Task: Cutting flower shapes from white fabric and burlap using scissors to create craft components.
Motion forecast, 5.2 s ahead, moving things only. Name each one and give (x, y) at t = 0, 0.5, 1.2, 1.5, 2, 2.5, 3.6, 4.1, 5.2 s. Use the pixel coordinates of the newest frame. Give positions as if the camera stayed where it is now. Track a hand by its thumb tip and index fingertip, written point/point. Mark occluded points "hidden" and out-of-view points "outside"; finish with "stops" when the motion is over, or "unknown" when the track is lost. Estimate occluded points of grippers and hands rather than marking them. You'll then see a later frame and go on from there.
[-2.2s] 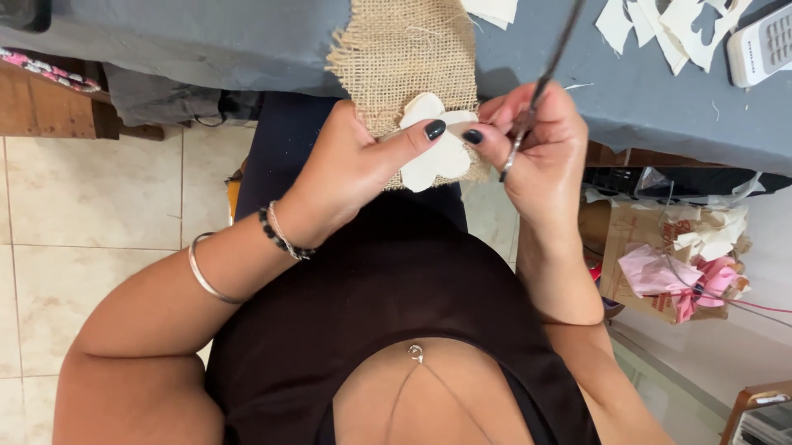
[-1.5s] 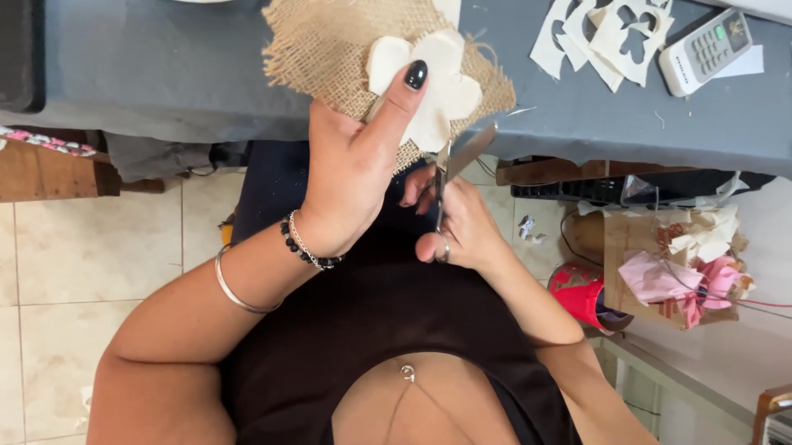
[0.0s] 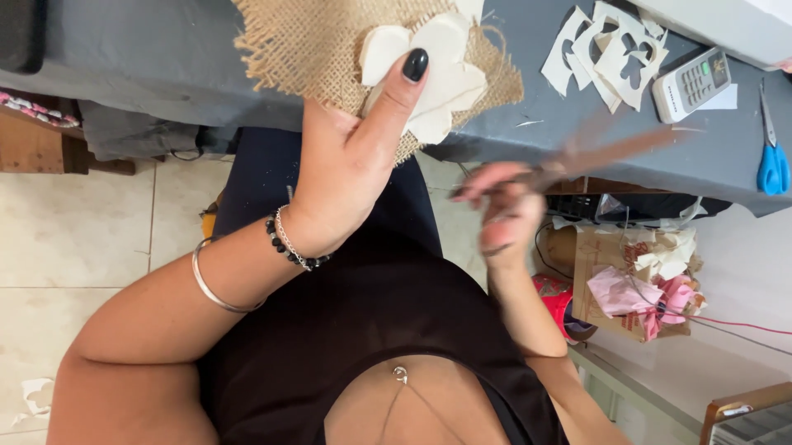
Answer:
silver metal scissors: (559, 168) (583, 120) (578, 41) (580, 41) stops
burlap piece: (365, 56) (381, 69) (378, 107) (414, 128) (407, 163) (396, 142) (401, 133) (403, 143) (417, 46)
white fabric flower cutout: (422, 77) (439, 120) (405, 178) (415, 198) hidden hidden hidden hidden (435, 100)
left hand: (421, 65)/(430, 83) (439, 107)/(440, 101) (404, 174)/(343, 203) (412, 189)/(393, 189) (421, 158)/(417, 113) (412, 145)/(424, 96) (396, 138)/(417, 90) (394, 132)/(409, 114) (422, 87)/(394, 63)
right hand: (499, 235)/(475, 192) (466, 132)/(517, 124) (539, 96)/(564, 62) (552, 50)/(543, 10) (442, 162)/(433, 170) (433, 138)/(409, 144) (409, 196)/(406, 156) (418, 206)/(424, 152) (451, 83)/(454, 76)

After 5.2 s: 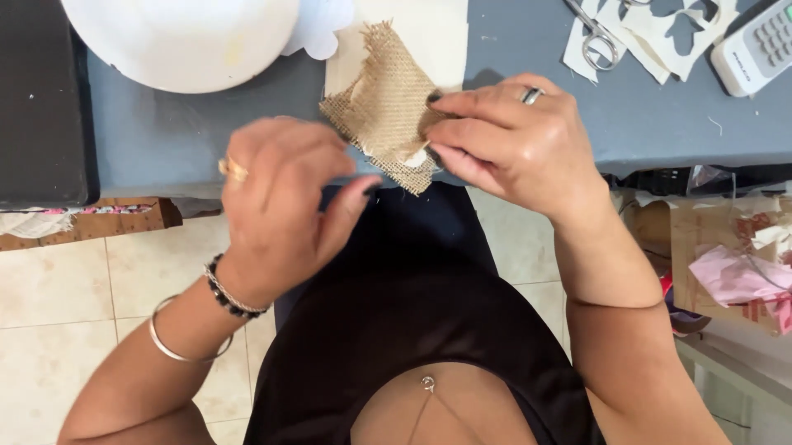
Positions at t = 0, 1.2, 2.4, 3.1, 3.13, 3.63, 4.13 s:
burlap piece: (390, 109) (406, 84) (406, 84) (406, 84) (406, 84) (406, 84) (436, 110)
white fabric flower cutout: (415, 158) (403, 114) (404, 106) (403, 98) (403, 98) (403, 98) (423, 141)
left hand: (376, 174)/(349, 154) (336, 149)/(342, 152) (352, 139)/(357, 140) (409, 172)/(406, 130) (397, 159)/(405, 129) (393, 140)/(410, 124) (421, 192)/(423, 173)
right hand: (428, 139)/(432, 130) (412, 83)/(434, 74) (407, 72)/(414, 63) (421, 100)/(434, 73) (430, 131)/(437, 98) (490, 195)/(503, 179) (513, 221)/(455, 195)

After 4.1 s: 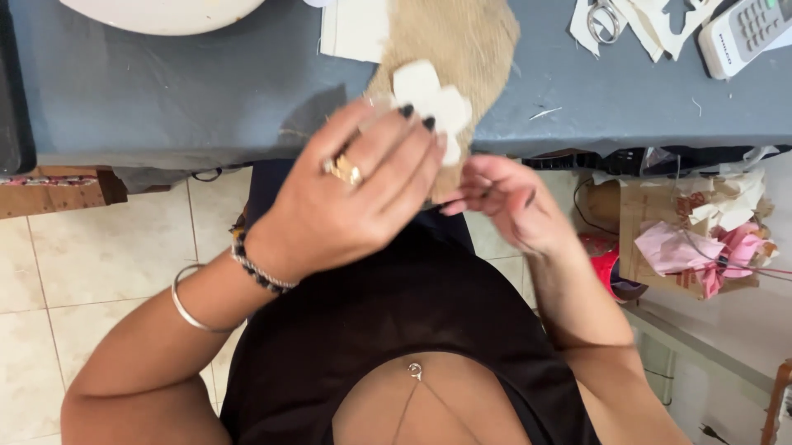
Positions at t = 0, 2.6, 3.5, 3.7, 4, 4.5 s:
silver metal scissors: (604, 19) hidden (441, 214) (443, 209) (435, 201) (433, 194)
burlap piece: (443, 74) (408, 145) (395, 129) (397, 127) (394, 132) (388, 131)
white fabric flower cutout: (427, 109) (373, 187) (367, 167) (372, 169) (370, 174) (359, 173)
left hand: (431, 164)/(434, 143) (352, 180)/(356, 154) (365, 174)/(338, 137) (380, 185)/(337, 134) (373, 191)/(340, 146) (359, 186)/(334, 142)
right hand: (516, 197)/(450, 169) outside (454, 297)/(441, 253) (448, 293)/(434, 252) (433, 284)/(423, 242) (422, 275)/(431, 244)

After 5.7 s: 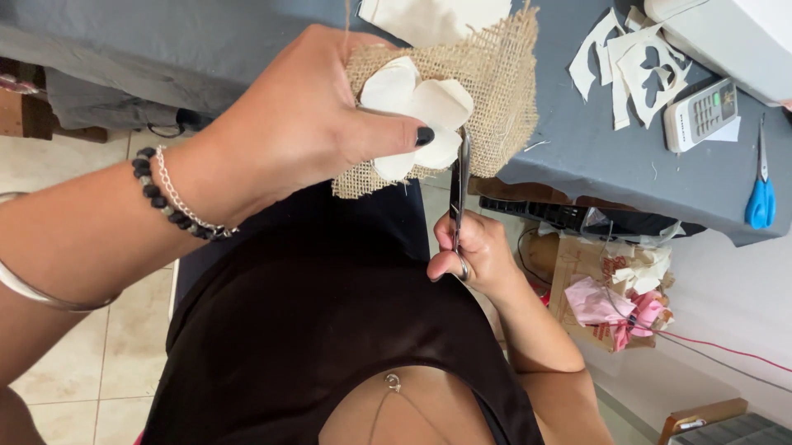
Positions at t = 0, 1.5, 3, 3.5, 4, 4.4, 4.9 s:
silver metal scissors: (459, 188) (461, 176) (455, 179) (463, 166) (488, 168) (566, 153) (592, 130)
burlap piece: (452, 101) (472, 111) (446, 145) (452, 139) (473, 122) (560, 52) (583, 25)
white fabric flower cutout: (415, 117) (441, 115) (422, 172) (428, 171) (453, 143) (570, 78) (598, 54)
left hand: (409, 134)/(391, 129) (408, 139)/(401, 88) (438, 179)/(454, 166) (447, 175)/(446, 172) (457, 160)/(441, 156) (542, 113)/(501, 20) (555, 98)/outside
right hand: (435, 270)/(450, 247) (442, 256)/(453, 223) (433, 273)/(416, 233) (423, 261)/(425, 212) (454, 251)/(471, 218) (534, 245)/(531, 195) (550, 216)/(566, 185)

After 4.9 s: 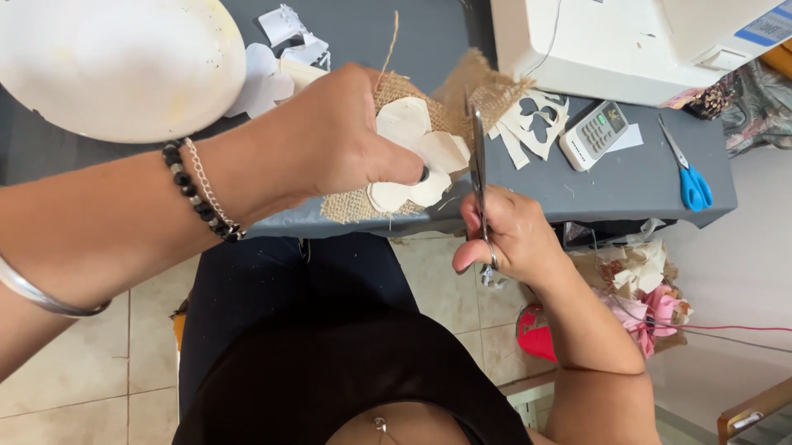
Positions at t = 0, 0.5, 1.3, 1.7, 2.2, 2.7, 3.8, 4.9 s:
silver metal scissors: (480, 183) (483, 169) (561, 147) (575, 162) (590, 185) (426, 239) (434, 220) (454, 220)
burlap piece: (396, 138) (400, 115) (425, 140) (403, 128) (388, 138) (357, 129) (364, 126) (407, 125)
white fabric flower cutout: (415, 153) (416, 125) (423, 160) (434, 146) (416, 164) (390, 157) (385, 165) (406, 175)
left hand: (405, 184)/(340, 129) (407, 151)/(373, 102) (413, 182)/(412, 138) (406, 214)/(349, 86) (420, 205)/(429, 177) (417, 203)/(413, 169) (398, 207)/(410, 186) (399, 215)/(433, 193)
right hand: (465, 262)/(481, 229) (467, 239)/(491, 219) (444, 167)/(487, 160) (477, 173)/(509, 163) (473, 197)/(507, 196) (415, 344)/(391, 275) (406, 320)/(416, 275) (436, 314)/(454, 274)

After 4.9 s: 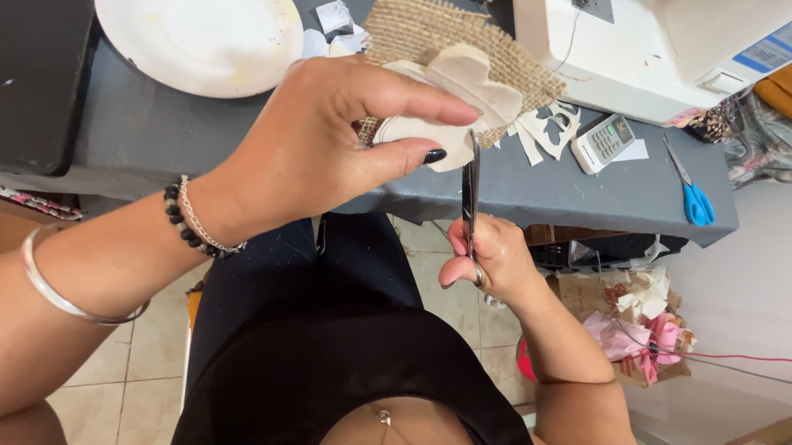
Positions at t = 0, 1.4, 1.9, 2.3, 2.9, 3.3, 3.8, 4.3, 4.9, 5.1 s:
silver metal scissors: (470, 195) (464, 190) (465, 179) (461, 158) (469, 160) (476, 171) (467, 174) (464, 174) (469, 188) (470, 192)
burlap piece: (452, 62) (435, 79) (440, 104) (420, 112) (424, 90) (421, 78) (420, 93) (413, 83) (419, 75) (422, 72)
white fabric flower cutout: (445, 108) (438, 114) (452, 143) (443, 148) (448, 129) (423, 115) (429, 135) (422, 125) stops
left hand: (435, 147)/(468, 121) (439, 135)/(456, 111) (442, 192)/(449, 130) (431, 223)/(434, 140) (424, 192)/(442, 123) (431, 147)/(432, 101) (425, 152)/(444, 134) (416, 142)/(439, 126) (407, 138)/(440, 133) (414, 140)/(446, 137)
right hand: (449, 279)/(467, 249) (453, 278)/(449, 239) (441, 260)/(433, 228) (422, 267)/(422, 233) (431, 257)/(438, 225) (474, 246)/(445, 215) (450, 254)/(436, 220) (441, 252)/(446, 230) (443, 271)/(461, 244) (456, 270)/(461, 246)

